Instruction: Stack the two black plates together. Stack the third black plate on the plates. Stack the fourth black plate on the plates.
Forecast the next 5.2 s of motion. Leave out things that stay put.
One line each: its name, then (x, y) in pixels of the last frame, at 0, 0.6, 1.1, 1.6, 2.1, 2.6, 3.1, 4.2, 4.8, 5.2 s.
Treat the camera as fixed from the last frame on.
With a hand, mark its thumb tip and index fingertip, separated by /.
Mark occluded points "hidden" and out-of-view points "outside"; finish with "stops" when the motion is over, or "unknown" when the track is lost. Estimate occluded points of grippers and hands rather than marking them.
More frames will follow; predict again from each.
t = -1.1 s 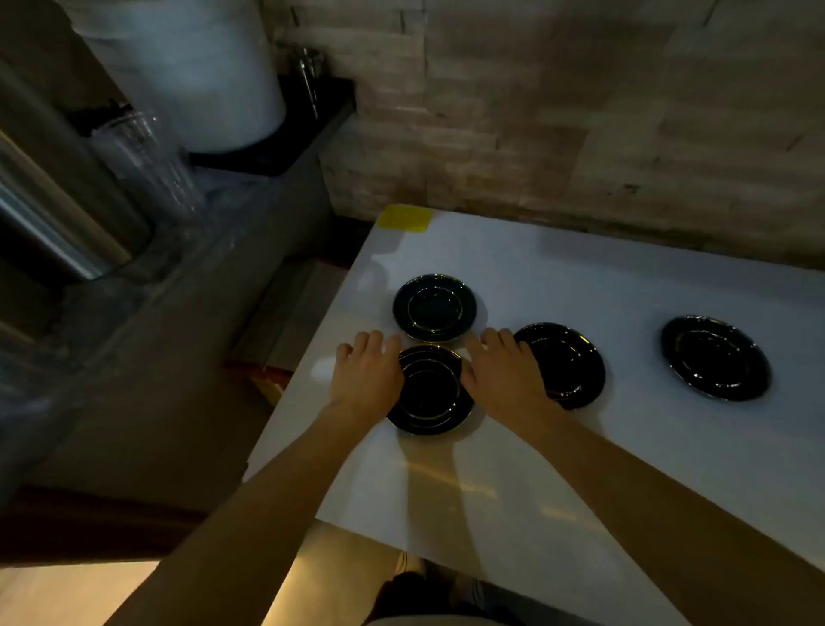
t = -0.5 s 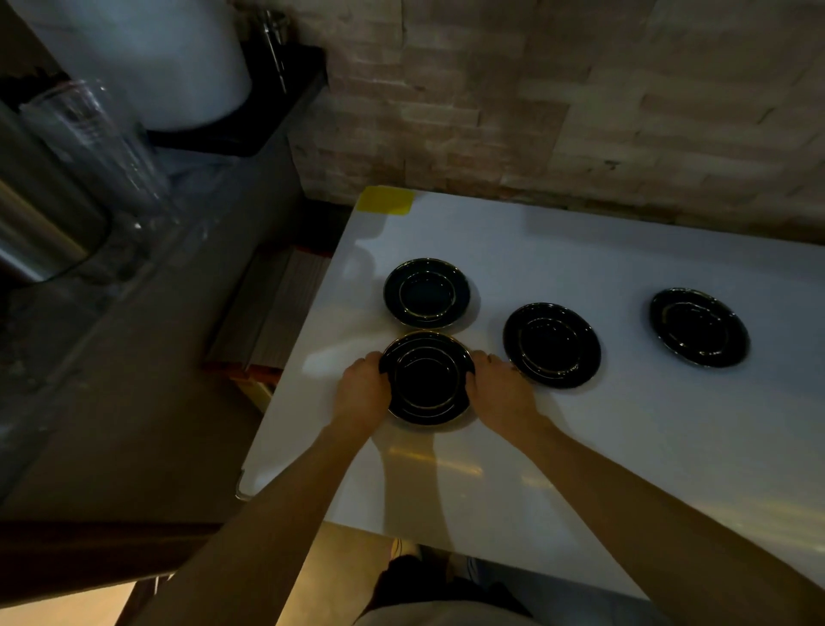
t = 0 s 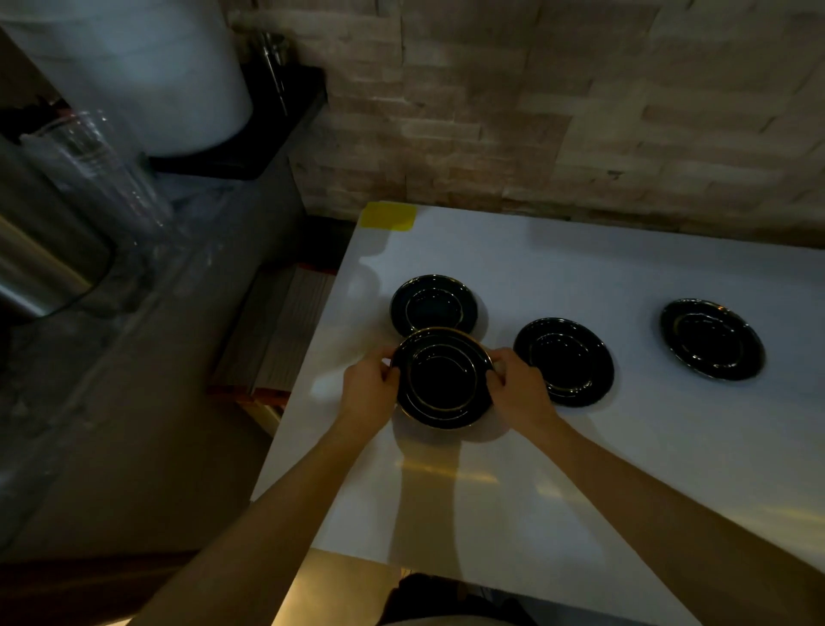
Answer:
black gold-rimmed plate: (442, 377) (432, 293) (430, 299) (439, 307) stops
black gold-rimmed plate: (565, 361) (565, 361) (565, 361) (565, 361) (565, 361) (564, 364) (524, 307) (436, 305) (436, 314) (436, 314)
left hand: (391, 364)/(396, 354) (387, 290)/(386, 286) (389, 303)/(390, 301) (430, 291)/(427, 280) (526, 326)/(526, 303) (517, 341)/(515, 340) (473, 287)/(475, 282) (399, 289)/(396, 281) (550, 298)/(538, 286) (662, 319)/(644, 305)
right hand: (491, 366)/(488, 353) (478, 292)/(476, 289) (474, 299)/(478, 298) (488, 297)/(497, 295) (590, 330)/(598, 316) (610, 362)/(606, 361) (575, 299)/(571, 296) (479, 294)/(486, 298) (614, 309)/(626, 300) (739, 338)/(743, 321)

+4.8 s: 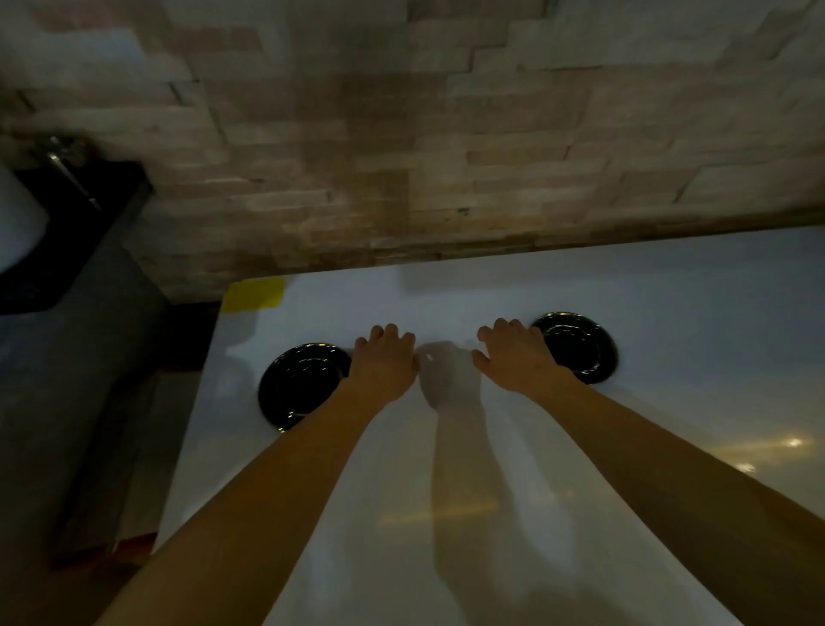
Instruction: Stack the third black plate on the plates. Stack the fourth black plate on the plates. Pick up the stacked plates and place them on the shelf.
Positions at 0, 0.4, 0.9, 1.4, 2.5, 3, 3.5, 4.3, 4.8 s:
black gold-rimmed plate: (293, 403) (293, 403) (293, 403) (293, 403) (293, 403) (293, 403) (307, 434) hidden hidden
black gold-rimmed plate: hidden hidden hidden hidden (322, 430) (322, 430) (333, 437) (455, 236) hidden
black gold-rimmed plate: (307, 383) (307, 383) (307, 383) (307, 383) (307, 383) (307, 383) (323, 422) (458, 156) hidden
black gold-rimmed plate: (576, 346) (576, 346) (569, 350) (513, 341) (309, 378) (305, 381) (315, 382) outside hidden
left hand: (419, 351)/(409, 340) (525, 343)/(510, 331) (530, 343)/(522, 343) (457, 337)/(458, 333) (254, 386)/(264, 372) (265, 369)/(259, 364) (264, 380)/(280, 367) outside/(316, 28) unknown
right hand: (479, 347)/(490, 334) (590, 343)/(591, 325) (608, 343)/(602, 335) (548, 325)/(541, 324) (356, 362)/(354, 355) (340, 364)/(354, 348) (357, 363)/(347, 350) (607, 7)/(584, 36) unknown

